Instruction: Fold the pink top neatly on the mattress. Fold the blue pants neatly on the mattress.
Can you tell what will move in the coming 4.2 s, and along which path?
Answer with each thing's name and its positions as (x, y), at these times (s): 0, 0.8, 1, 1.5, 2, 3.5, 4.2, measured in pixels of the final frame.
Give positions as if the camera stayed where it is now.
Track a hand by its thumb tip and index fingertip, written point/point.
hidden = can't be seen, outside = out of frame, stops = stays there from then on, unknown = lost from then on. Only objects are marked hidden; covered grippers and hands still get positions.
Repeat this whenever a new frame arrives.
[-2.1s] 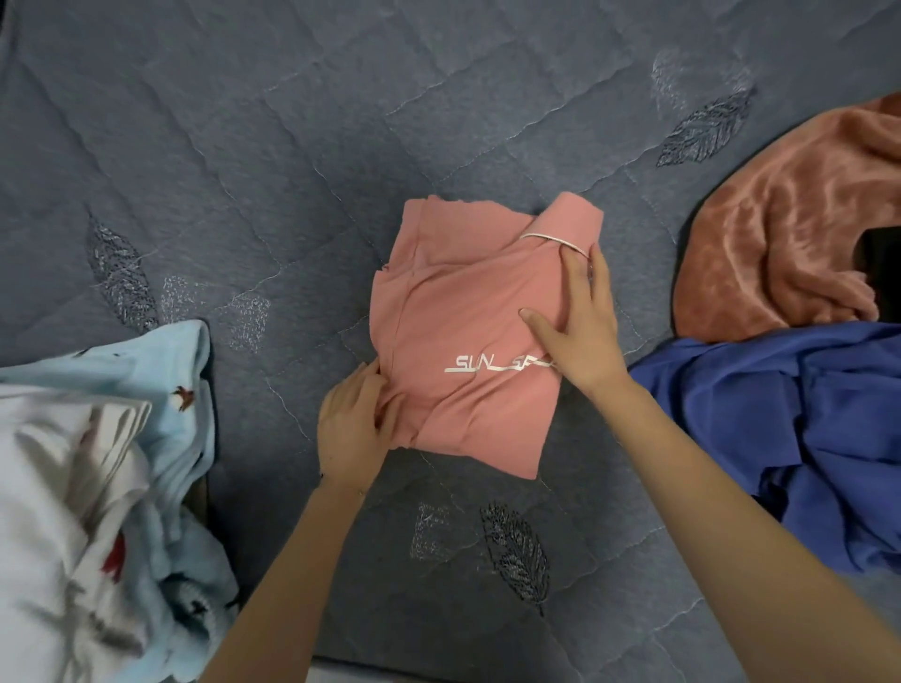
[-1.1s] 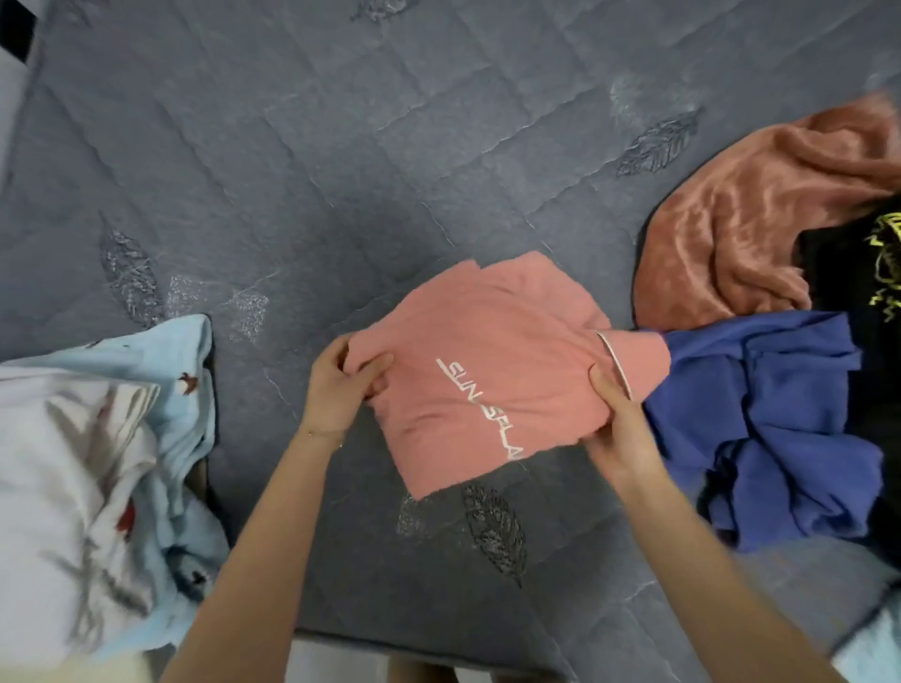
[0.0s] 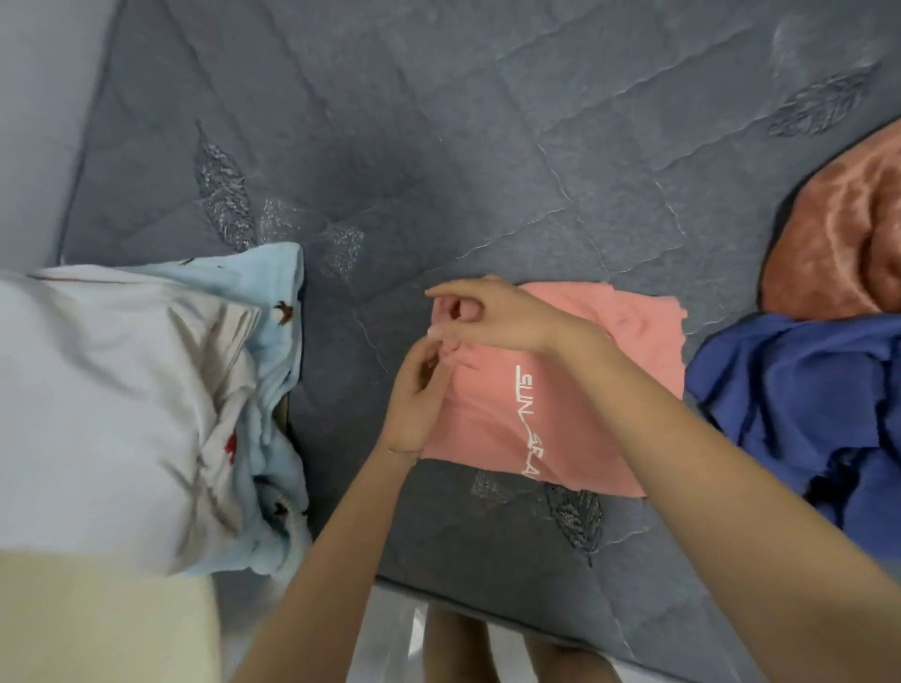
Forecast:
pink top with white lettering: (552, 391) (551, 394) (549, 383) (535, 382) (531, 410) (242, 367) (99, 322)
left hand: (451, 360)/(456, 339) (423, 395)/(431, 397) (449, 354)/(442, 355) (489, 370)/(479, 362) (405, 549)/(380, 550) outside outside
right hand: (429, 332)/(426, 302) (458, 292)/(481, 279) (543, 319)/(601, 257) (613, 408)/(629, 396) (725, 661)/(721, 585) (64, 446)/(143, 438) outside

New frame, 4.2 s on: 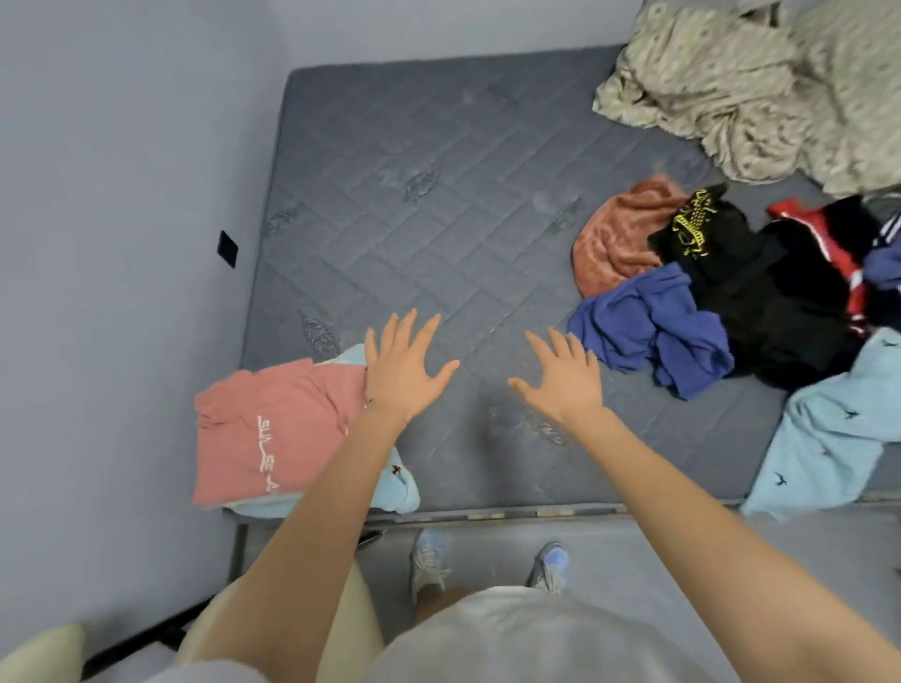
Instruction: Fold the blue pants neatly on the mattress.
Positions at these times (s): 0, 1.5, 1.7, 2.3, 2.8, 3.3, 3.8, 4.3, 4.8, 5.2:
blue pants: (655, 330) (655, 330) (638, 326) (655, 303) (618, 270) (579, 263) (603, 270) (646, 260) (607, 260) (599, 250)
left hand: (454, 361)/(433, 316) (660, 320)/(636, 285) (639, 324)/(605, 297) (645, 266)/(646, 275) (575, 193)/(565, 219) (535, 172)/(524, 199) (503, 148)/(497, 187) (589, 170)/(588, 158) (648, 152)/(659, 153) (572, 148)/(573, 153)
right hand: (511, 376)/(531, 327) (707, 338)/(735, 305) (690, 335)/(719, 312) (709, 280)/(722, 284) (697, 162)/(698, 196) (648, 139)/(665, 166) (677, 117)/(674, 137) (694, 105)/(686, 136) (684, 205)/(701, 206) (714, 180)/(712, 182)

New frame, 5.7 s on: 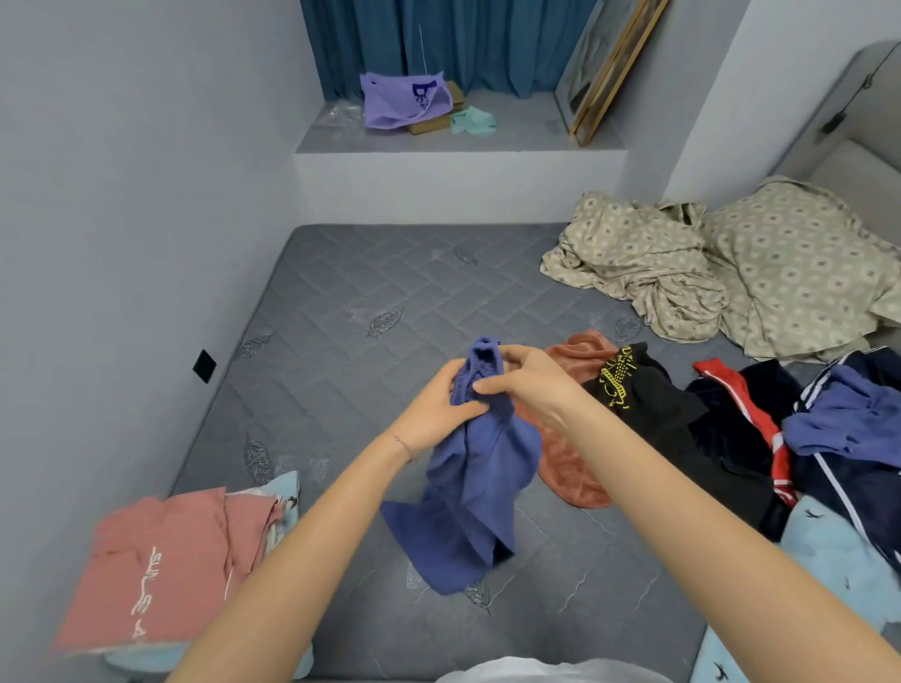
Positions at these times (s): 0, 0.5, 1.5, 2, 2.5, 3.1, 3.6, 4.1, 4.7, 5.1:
blue pants: (472, 472) (456, 425) (470, 429) (476, 453) (502, 387) (511, 480) (530, 498) (516, 506) (504, 507) (481, 484)
left hand: (484, 404)/(480, 372) (405, 323)/(407, 331) (484, 343)/(479, 318) (508, 380)/(508, 367) (463, 303)/(480, 323) (518, 427)/(512, 433) (494, 489)/(488, 469) (410, 503)/(412, 507) (431, 505)/(435, 518) (340, 475)/(351, 474)
right hand: (475, 389)/(473, 362) (509, 349)/(543, 363) (497, 308)/(473, 324) (493, 320)/(498, 335) (501, 276)/(489, 284) (562, 448)/(560, 458) (620, 480)/(623, 483) (507, 478)/(509, 459) (489, 465)/(491, 468) (512, 453)/(518, 459)

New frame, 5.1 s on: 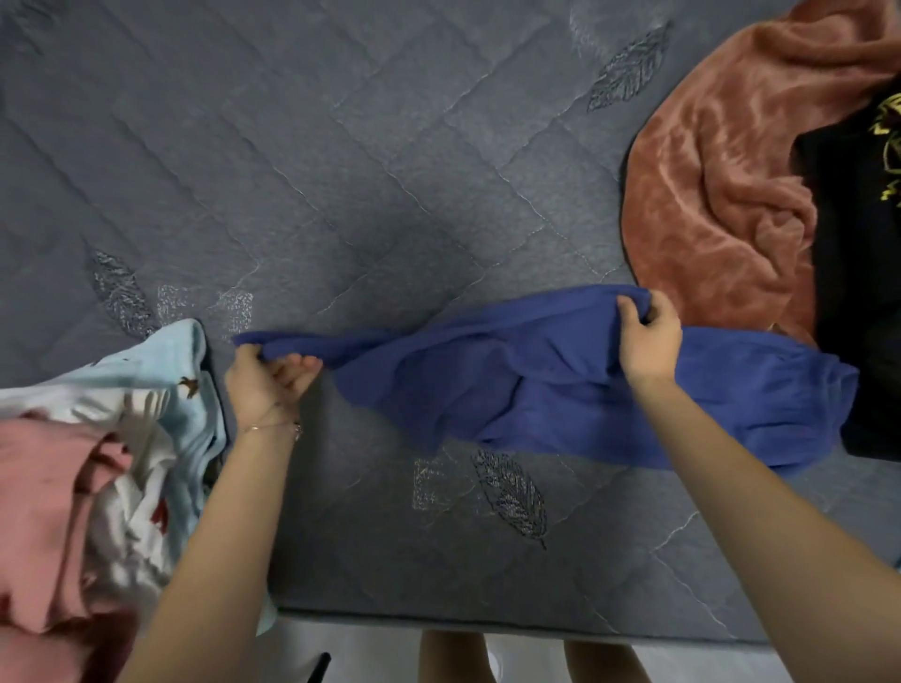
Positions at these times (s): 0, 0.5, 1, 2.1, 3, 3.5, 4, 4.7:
blue pants: (563, 380) (547, 369) (513, 366) (511, 349) (533, 354) (533, 354) (566, 365) (545, 360)
left hand: (264, 347)/(285, 350) (301, 339)/(283, 328) (221, 268)/(230, 275) (258, 293)/(266, 309) (408, 351)/(393, 300) (632, 402)/(646, 359) (780, 438)/(769, 397) (644, 317)/(680, 341)
right hand: (624, 300)/(642, 322) (570, 298)/(619, 250) (457, 317)/(457, 292) (576, 287)/(575, 293) (597, 326)/(622, 288) (774, 378)/(812, 342) (837, 395)/(850, 406) (646, 320)/(673, 342)

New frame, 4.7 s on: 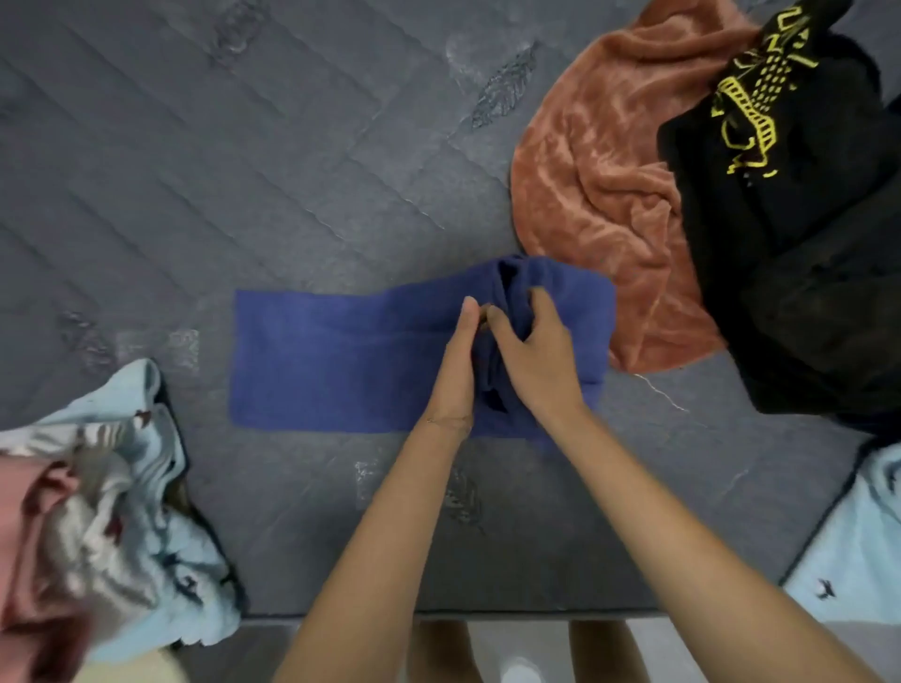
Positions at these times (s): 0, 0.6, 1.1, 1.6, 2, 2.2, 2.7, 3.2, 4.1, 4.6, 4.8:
blue pants: (422, 355) (355, 356) (365, 358) (342, 360) (277, 354) (276, 355) (281, 364) (338, 366) (360, 363) (344, 296) (351, 295)
left hand: (484, 307)/(526, 323) (228, 351)/(230, 353) (323, 394)/(301, 351) (304, 355)/(311, 340) (232, 395)/(229, 371) (200, 399)/(197, 382) (256, 406)/(244, 405) (313, 419)/(300, 400) (317, 400)/(328, 398) (306, 317)/(300, 292) (343, 332)/(331, 297)
right hand: (492, 308)/(510, 325) (407, 373)/(427, 327) (424, 354)/(448, 316) (390, 315)/(400, 310) (231, 344)/(240, 311) (240, 368)/(232, 336) (286, 334)/(316, 295) (345, 280)/(350, 281) (390, 383)/(392, 385) (381, 299)/(392, 286) (373, 322)/(389, 288)

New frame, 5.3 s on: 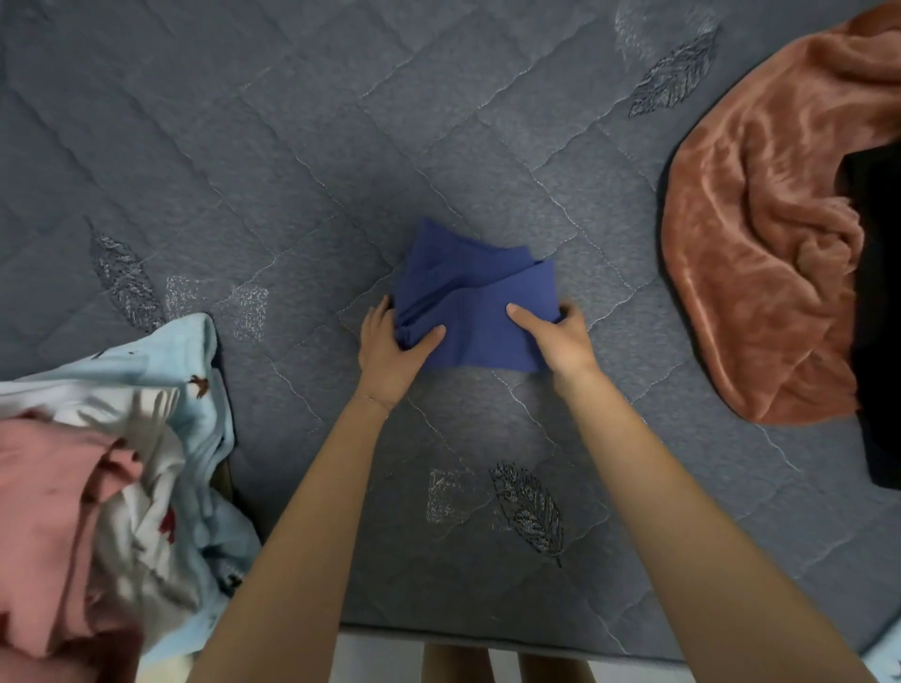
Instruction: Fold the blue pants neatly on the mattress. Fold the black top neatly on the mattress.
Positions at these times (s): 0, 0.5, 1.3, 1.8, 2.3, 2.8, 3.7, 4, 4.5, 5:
blue pants: (473, 300) (483, 415) outside outside outside outside outside outside hidden hidden
left hand: (441, 323)/(414, 297) (403, 417)/(415, 397) outside outside outside outside unknown
right hand: (508, 308)/(530, 306) (533, 384)/(523, 370) outside outside outside outside/(17, 629) unknown

